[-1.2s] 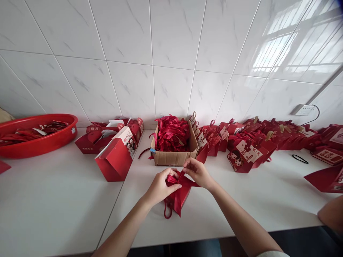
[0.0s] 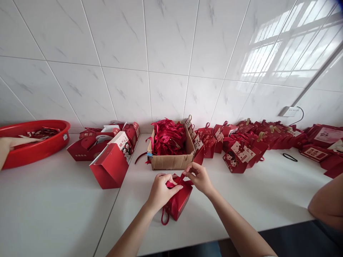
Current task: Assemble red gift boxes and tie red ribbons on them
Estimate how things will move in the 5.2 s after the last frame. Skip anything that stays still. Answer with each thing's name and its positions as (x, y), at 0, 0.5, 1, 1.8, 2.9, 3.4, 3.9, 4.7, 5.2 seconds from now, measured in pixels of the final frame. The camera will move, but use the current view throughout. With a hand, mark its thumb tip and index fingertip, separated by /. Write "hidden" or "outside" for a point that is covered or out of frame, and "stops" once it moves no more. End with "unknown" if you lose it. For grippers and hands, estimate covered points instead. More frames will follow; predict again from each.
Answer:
hexagonal red gift box with bow: (177, 198) (176, 195) (205, 174) (232, 154) (229, 150) stops
red gift box with plain back: (110, 167) (110, 167) (110, 167) (110, 167) (110, 167) (109, 168) (130, 194) (174, 205) (175, 204)
left hand: (181, 186)/(173, 188) (160, 182)/(164, 180) (169, 208)/(170, 198) (172, 210)/(173, 208) (164, 203)/(161, 194) (116, 170)/(86, 171) (121, 186)/(121, 181) (165, 199)/(164, 192) (168, 195)/(167, 198)
right hand: (183, 171)/(187, 173) (187, 216)/(199, 182) unknown

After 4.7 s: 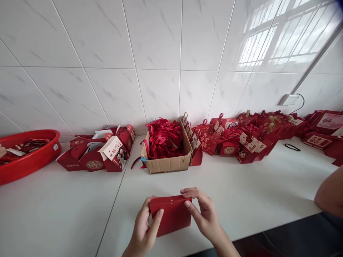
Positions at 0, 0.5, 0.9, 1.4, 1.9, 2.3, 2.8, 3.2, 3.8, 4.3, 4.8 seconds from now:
red gift box with plain back: (171, 214) (172, 214) (172, 212) (171, 212) (173, 211) (174, 212) (174, 213) (174, 214) (174, 178) (172, 172) (177, 171)
gold handle strap: hidden hidden hidden hidden hidden hidden hidden hidden (234, 161) (215, 164) (211, 168)
red satin ribbon: hidden hidden hidden hidden hidden hidden hidden hidden (220, 160) (203, 168) (199, 169)
left hand: (160, 209)/(160, 199) (164, 203)/(163, 207) (165, 205)/(165, 208) (164, 204)/(165, 201) (167, 206)/(167, 204) (166, 208)/(165, 204) (166, 208)/(167, 205) (165, 207)/(166, 204) (171, 168)/(169, 166) (179, 163)/(187, 151) (175, 158)/(180, 157)
right hand: (187, 201)/(182, 199) (187, 200)/(183, 199) (186, 201)/(183, 198) (185, 201)/(184, 198) (184, 156)/(182, 162) (170, 147)/(172, 144) (173, 147)/(174, 144) (171, 138)/(173, 135) (205, 149)/(197, 156) (190, 159)/(195, 170) (182, 158)/(177, 166)

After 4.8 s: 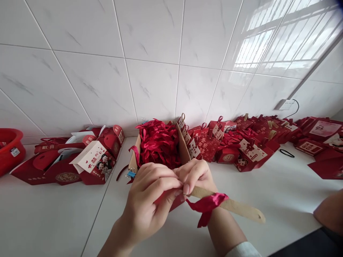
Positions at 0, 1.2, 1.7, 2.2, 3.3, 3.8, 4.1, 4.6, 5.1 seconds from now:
red gift box with plain back: (176, 200) (170, 196) (170, 196) (170, 196) (169, 182) (188, 188) (191, 197) (194, 181) (189, 175)
gold handle strap: (226, 203) (202, 204) (234, 174) (227, 177) (266, 184) (271, 192) (286, 201) (275, 205) (270, 198)
red satin ribbon: (208, 204) (192, 199) (136, 160) (95, 130) hidden hidden hidden hidden hidden
left hand: (175, 186)/(183, 188) (174, 189)/(185, 196) unknown
right hand: (185, 188)/(177, 194) (201, 162)/(193, 163) (223, 147)/(227, 141) (216, 149)/(217, 143) (216, 150)/(215, 149) (221, 156)/(220, 155) (250, 177)/(259, 177) (244, 166)/(246, 169) (230, 157)/(232, 156)

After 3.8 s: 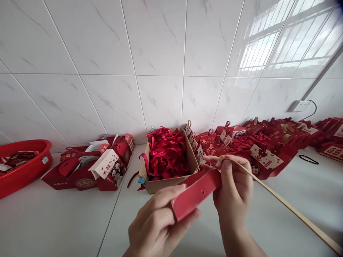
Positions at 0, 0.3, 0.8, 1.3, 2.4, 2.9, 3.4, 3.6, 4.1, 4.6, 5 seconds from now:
red gift box with plain back: (196, 193) (199, 201) (201, 186) (197, 181) (174, 206) (183, 195) (179, 213) (177, 210) (178, 208) (184, 200) (185, 198)
gold handle strap: (281, 199) (296, 208) (285, 213) (281, 206) (200, 218) (209, 223) (146, 202) (154, 191) (168, 191) (171, 209) (172, 218)
left hand: (187, 208)/(179, 223) (197, 238)/(192, 219) (191, 199)/(192, 197) (192, 195)/(191, 195) (169, 193)/(172, 189) (173, 210)/(182, 204) (151, 203)/(136, 184) (149, 200)/(165, 187) (157, 181)/(170, 169) (175, 197)/(177, 194) (176, 207)/(178, 205)
right hand: (228, 162)/(227, 160) (257, 183)/(266, 183) (251, 172)/(253, 175) (236, 163)/(239, 162) (191, 187)/(183, 194) (193, 204)/(198, 187) (172, 217)/(188, 202) (176, 219)/(189, 200) (178, 223)/(190, 203) (181, 223)/(193, 202) (183, 227)/(196, 205)

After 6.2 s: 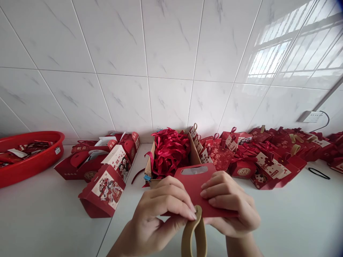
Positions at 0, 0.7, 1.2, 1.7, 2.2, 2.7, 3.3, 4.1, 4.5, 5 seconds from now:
red gift box with plain back: (198, 190) (198, 191) (197, 185) (181, 199) (180, 202) (178, 204) (182, 206) (174, 210) (175, 208) (175, 214)
gold handle strap: (194, 236) (200, 237) (198, 229) (189, 196) (188, 194) (188, 190) (193, 185) (201, 189) (200, 193) (199, 195)
left hand: (190, 218)/(196, 225) (191, 227)/(195, 234) (186, 210)/(195, 215) (176, 195)/(175, 190) (174, 191)/(173, 185) (173, 191)/(172, 184) (179, 190)/(175, 181) (181, 192)/(175, 199) (181, 193)/(179, 198) (183, 198)/(182, 197)
right hand: (203, 222)/(207, 208) (208, 227)/(209, 210) (205, 212)/(210, 205) (187, 207)/(185, 186) (184, 201)/(180, 192) (185, 197)/(191, 196) (187, 195)/(193, 194) (191, 197)/(190, 194) (192, 196)/(190, 198) (194, 197)/(192, 198)

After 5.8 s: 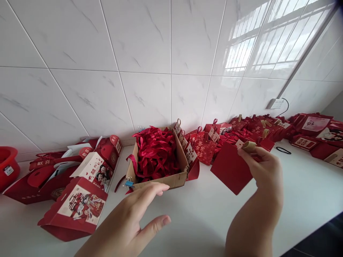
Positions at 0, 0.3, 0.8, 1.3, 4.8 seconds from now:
red gift box with plain back: (234, 167) (216, 161) (212, 167) (212, 167) hidden
gold handle strap: (249, 147) (230, 143) (216, 153) (216, 153) hidden
red gift box with couple illustration: (75, 210) (75, 210) (75, 210) (75, 210) (114, 228)
left hand: (163, 215)/(167, 190) (163, 213)/(167, 188) (157, 211)/(162, 186) (64, 191)/(46, 191) (115, 204)/(115, 208)
right hand: (237, 150)/(240, 151) (222, 144)/(224, 146) (221, 145)/(223, 145) (217, 148)/(218, 149) (156, 145)/(158, 144)

